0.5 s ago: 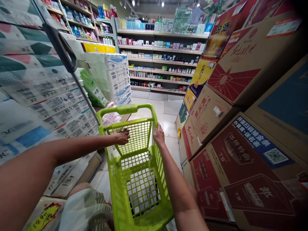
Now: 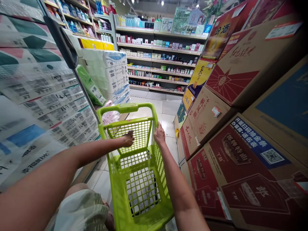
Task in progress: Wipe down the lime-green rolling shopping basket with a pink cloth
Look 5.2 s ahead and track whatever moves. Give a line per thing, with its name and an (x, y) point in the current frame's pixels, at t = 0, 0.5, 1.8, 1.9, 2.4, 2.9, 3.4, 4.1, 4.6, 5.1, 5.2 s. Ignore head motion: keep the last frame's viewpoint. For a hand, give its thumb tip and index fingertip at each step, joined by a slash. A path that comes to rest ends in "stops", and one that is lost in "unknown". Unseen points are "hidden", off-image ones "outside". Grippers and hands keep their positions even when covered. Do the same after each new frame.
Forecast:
lime-green rolling shopping basket: (140, 170) (138, 168) (143, 161) (142, 158) (140, 145) (144, 145) (147, 143) (145, 142) (138, 140) (133, 138) (132, 137)
pink cloth: hidden hidden (99, 137) (94, 132) (94, 134) (97, 141) (109, 142) (103, 154) (105, 150) (107, 147) (107, 147)
right hand: (154, 128)/(156, 120) (157, 129)/(158, 121) (123, 178)/(119, 163) (128, 176)/(121, 162) (146, 163)/(144, 154) (158, 155)/(159, 152) (139, 147)/(135, 146) (148, 149)/(142, 153) (154, 156)/(153, 152) (131, 163)/(126, 162) (133, 164)/(128, 163)

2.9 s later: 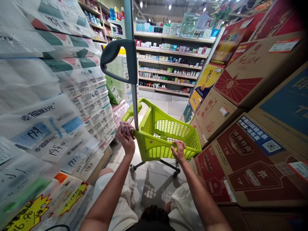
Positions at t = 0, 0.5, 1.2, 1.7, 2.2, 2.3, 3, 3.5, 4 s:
lime-green rolling shopping basket: (161, 136) (165, 133) (165, 132) (159, 130) (157, 127) (157, 126) (159, 128) (159, 125) (155, 127)
pink cloth: (125, 130) (135, 131) (133, 139) (133, 137) (133, 135) (133, 135) (128, 124) (145, 129) (158, 131)
left hand: (126, 129)/(120, 124) (133, 133)/(135, 128) (133, 139)/(131, 134) unknown
right hand: (172, 146)/(172, 144) (158, 137)/(154, 136) (167, 138)/(160, 142) (172, 143)/(171, 140) (157, 146)/(153, 145) (159, 146)/(154, 146) (168, 146)/(163, 147) (172, 147)/(167, 147) (180, 144)/(172, 146)

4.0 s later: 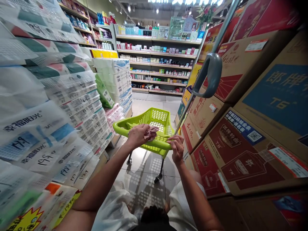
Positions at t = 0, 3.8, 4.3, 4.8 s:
pink cloth: (151, 132) hidden (130, 140) (136, 138)
right hand: (172, 142)/(166, 145) (173, 135)/(170, 131) (170, 134)/(167, 130) (177, 135)/(173, 131)

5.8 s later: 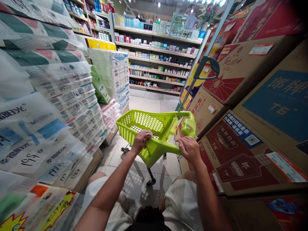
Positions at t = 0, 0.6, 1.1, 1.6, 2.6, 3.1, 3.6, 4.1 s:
pink cloth: (147, 134) (129, 144) (118, 139) (117, 134) (127, 133) (158, 141) (154, 151) (160, 155)
left hand: (148, 136)/(150, 136) (128, 139)/(127, 140) (117, 137)/(115, 137) (118, 133)/(117, 133) (132, 134)/(132, 134) (159, 148)/(160, 146) (158, 154)/(161, 153) (162, 158)/(167, 156)
right hand: (180, 142)/(176, 144) (181, 135)/(180, 138) (181, 136)/(180, 139) (182, 138)/(182, 146) (175, 140)/(173, 141) (189, 139)/(179, 142) stops

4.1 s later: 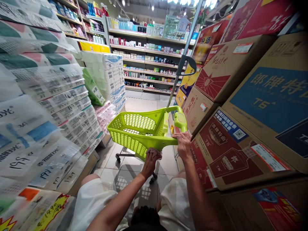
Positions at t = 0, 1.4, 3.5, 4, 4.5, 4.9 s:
pink cloth: (154, 153) (139, 138) (110, 132) (109, 133) (109, 133) (107, 129)
left hand: (156, 156)/(161, 154) (146, 144)/(146, 138) (112, 131)/(113, 129) unknown
right hand: (179, 136)/(171, 139) (168, 145)/(162, 145) (159, 153)/(155, 150) (160, 155)/(156, 150) (167, 155)/(162, 150) (171, 148)/(168, 149)

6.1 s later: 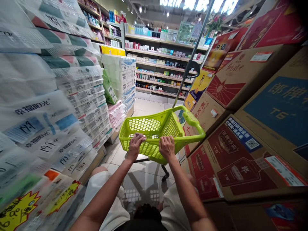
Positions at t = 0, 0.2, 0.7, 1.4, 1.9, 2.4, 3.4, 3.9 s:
pink cloth: (139, 137) (123, 138) (152, 135) (151, 137) (125, 141) (122, 139) (122, 139) (119, 144)
left hand: (135, 144)/(142, 137) (126, 143)/(130, 136) (154, 139)/(158, 135) (149, 143)/(155, 137) (126, 145)/(129, 140) (120, 141)/(123, 139) (125, 143)/(127, 140) (121, 143)/(121, 141)
right hand: (162, 142)/(161, 140) (169, 141)/(168, 138) (188, 139)/(183, 131) (171, 140)/(166, 136) (152, 144)/(147, 141) (153, 148)/(150, 148) (149, 160)/(144, 161) (151, 162)/(145, 164)

